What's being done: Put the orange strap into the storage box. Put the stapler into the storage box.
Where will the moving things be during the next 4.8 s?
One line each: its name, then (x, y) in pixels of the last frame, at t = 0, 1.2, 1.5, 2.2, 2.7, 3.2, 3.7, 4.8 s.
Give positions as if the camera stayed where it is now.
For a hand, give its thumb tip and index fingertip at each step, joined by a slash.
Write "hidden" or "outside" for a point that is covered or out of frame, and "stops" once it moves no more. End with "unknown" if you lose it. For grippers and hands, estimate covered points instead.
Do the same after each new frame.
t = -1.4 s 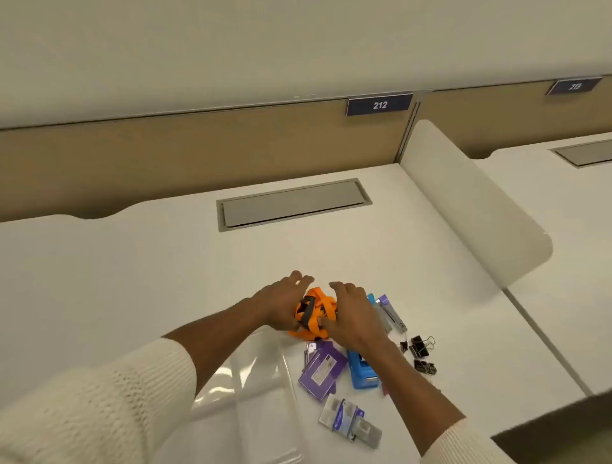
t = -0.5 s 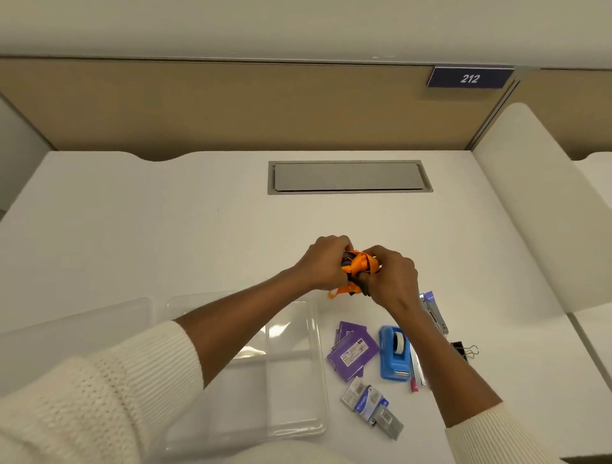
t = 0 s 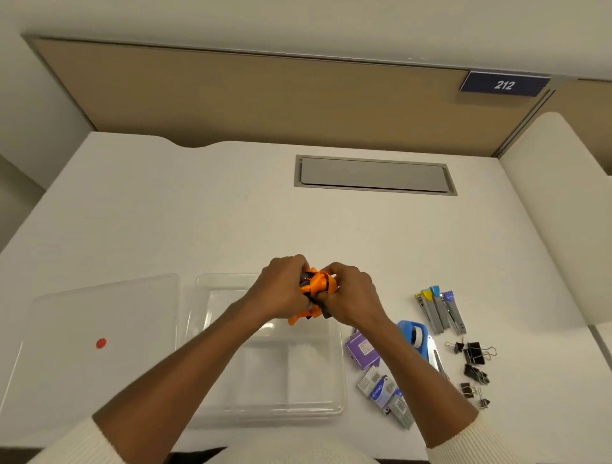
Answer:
orange lanyard strap bundle: (315, 292) (315, 304) (312, 305) (319, 303) stops
bunch of small staplers with colored tips: (440, 310) (440, 310) (440, 310) (440, 310) (448, 321) (452, 317) (443, 295) (337, 300)
small stapler with pink tip: (437, 358) (437, 358) (437, 358) (437, 358) (437, 358) (444, 353) (442, 350) (429, 329)
left hand: (314, 303)/(309, 270) (309, 314)/(308, 301) (291, 307)/(303, 305) (387, 296)/(382, 289) (417, 303)/(463, 299) (427, 304)/(445, 301) (419, 305)/(432, 286) (340, 308)/(325, 297)
right hand: (314, 291)/(319, 275) (319, 320)/(318, 311) (321, 316)/(322, 316) (442, 308)/(447, 301) (439, 348)/(445, 337) (427, 361)/(442, 342) (430, 359)/(445, 340) (425, 335)/(439, 322)

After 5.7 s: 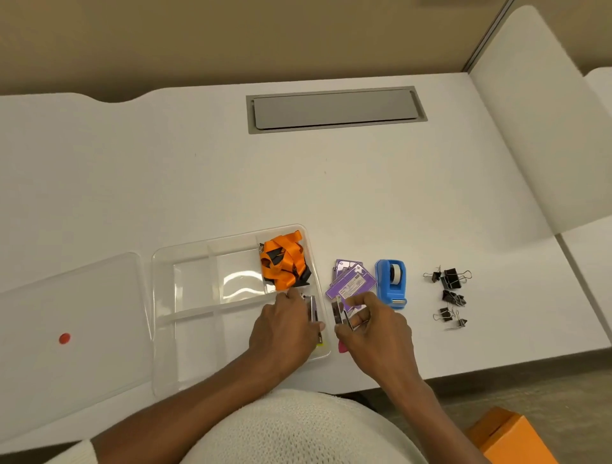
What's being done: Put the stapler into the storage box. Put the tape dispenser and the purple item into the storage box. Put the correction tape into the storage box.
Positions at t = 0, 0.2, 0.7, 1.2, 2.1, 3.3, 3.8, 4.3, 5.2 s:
bunch of small staplers with colored tips: (313, 314) (299, 323) stops
small stapler with pink tip: (339, 320) (330, 320) (287, 319) (295, 313) stops
blue tape dispenser: (391, 283) (391, 283) (391, 283) (391, 283) (389, 280) (259, 261) (233, 269) (239, 275) (239, 275)
stack of flat purple packs: (351, 283) (351, 283) (351, 283) (351, 283) (358, 289) (190, 280) (204, 278) (201, 279) (196, 281)
small gray and blue boxes: (373, 334) (373, 334) (373, 334) (373, 334) (373, 334) (373, 334) (373, 334) (373, 334) (383, 345)
left hand: (322, 316)/(299, 293) (293, 296)/(277, 294) (229, 309)/(240, 299) (256, 298)/(253, 288) (344, 307)/(355, 266) (182, 318)/(180, 263) (197, 313)/(196, 257) (224, 295)/(214, 264) (357, 343)/(373, 317)
right hand: (334, 323)/(349, 301) (321, 322)/(335, 298) (273, 324)/(282, 304) (320, 305)/(324, 298) (380, 295)/(406, 267) (252, 280)/(267, 240) (219, 284)/(237, 253) (252, 290)/(260, 277) (362, 351)/(385, 324)

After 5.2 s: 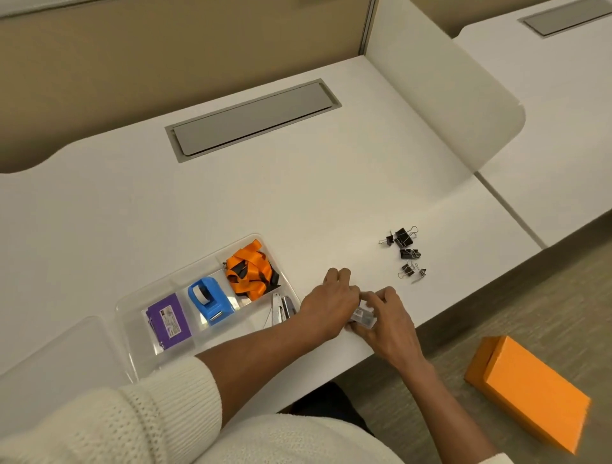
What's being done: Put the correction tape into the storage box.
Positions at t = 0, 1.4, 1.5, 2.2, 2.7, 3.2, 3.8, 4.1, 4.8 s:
small gray and blue boxes: (362, 316) (229, 359) (235, 361) (244, 361) (230, 358) (223, 355) (224, 358) (217, 362) hidden
left hand: (340, 322)/(346, 294) (226, 379)/(209, 342) (229, 377)/(217, 338) (225, 417)/(223, 367) (209, 343)/(191, 348) (207, 349)/(193, 360) (200, 359)/(199, 364) (189, 368)/(194, 368) (198, 351)/(192, 357)
right hand: (346, 328)/(359, 297) (223, 379)/(217, 338) (224, 383)/(223, 339) (249, 371)/(248, 361) (252, 368)/(246, 354) (240, 372)/(223, 347) (237, 368)/(222, 338) (238, 371)/(229, 351) (210, 368)/(214, 340)

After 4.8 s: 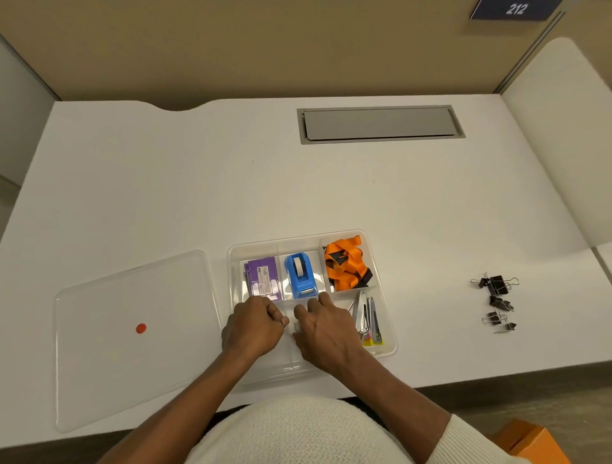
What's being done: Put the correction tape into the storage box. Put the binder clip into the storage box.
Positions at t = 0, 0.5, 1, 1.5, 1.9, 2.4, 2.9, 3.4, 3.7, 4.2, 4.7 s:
bunch of large black binder clips: (495, 284) (495, 284) (495, 284) (495, 284) (499, 277) (498, 276) (486, 275) (382, 281) (286, 323) (257, 329) (244, 330)
bunch of small black binder clips: (499, 314) (499, 314) (499, 314) (499, 314) (504, 313) (510, 318) (529, 317) (419, 281) (324, 301) (276, 321) (269, 348)
left hand: (286, 315)/(280, 317) (283, 311)/(277, 313) (361, 301)/(343, 293) (478, 292)/(504, 265) (483, 294)/(510, 282) (477, 282)/(492, 284) (488, 285)/(500, 282) (396, 289)/(405, 275) (299, 327)/(302, 311) (267, 340)/(261, 314) (233, 322)/(222, 322)
right hand: (292, 333)/(299, 310) (295, 344)/(299, 330) (418, 304)/(434, 291) (481, 312)/(527, 302) (491, 309)/(507, 307) (499, 315)/(507, 307) (519, 313)/(529, 305) (416, 284)/(418, 270) (315, 311)/(314, 297) (261, 320)/(262, 310) (249, 319)/(249, 316)

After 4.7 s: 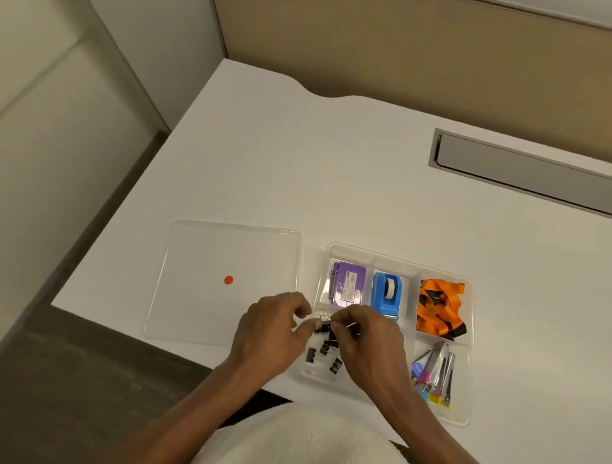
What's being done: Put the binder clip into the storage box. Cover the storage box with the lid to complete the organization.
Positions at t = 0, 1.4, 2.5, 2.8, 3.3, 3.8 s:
bunch of large black binder clips: (322, 328) (341, 334) (341, 334) (341, 334) (341, 334) hidden
clear plastic lid with red dot: (229, 280) (231, 267) (388, 323) (386, 323) (387, 311) (384, 305)
left hand: (320, 317)/(309, 312) (195, 255)/(154, 255) (338, 315)/(319, 291) (323, 310)/(318, 290) (349, 303)/(330, 259) (362, 314)/(342, 259)
right hand: (334, 321)/(333, 318) (248, 284)/(295, 245) (429, 347)/(463, 328) (429, 350)/(467, 324) (427, 336)/(468, 311) (423, 330)/(464, 307)

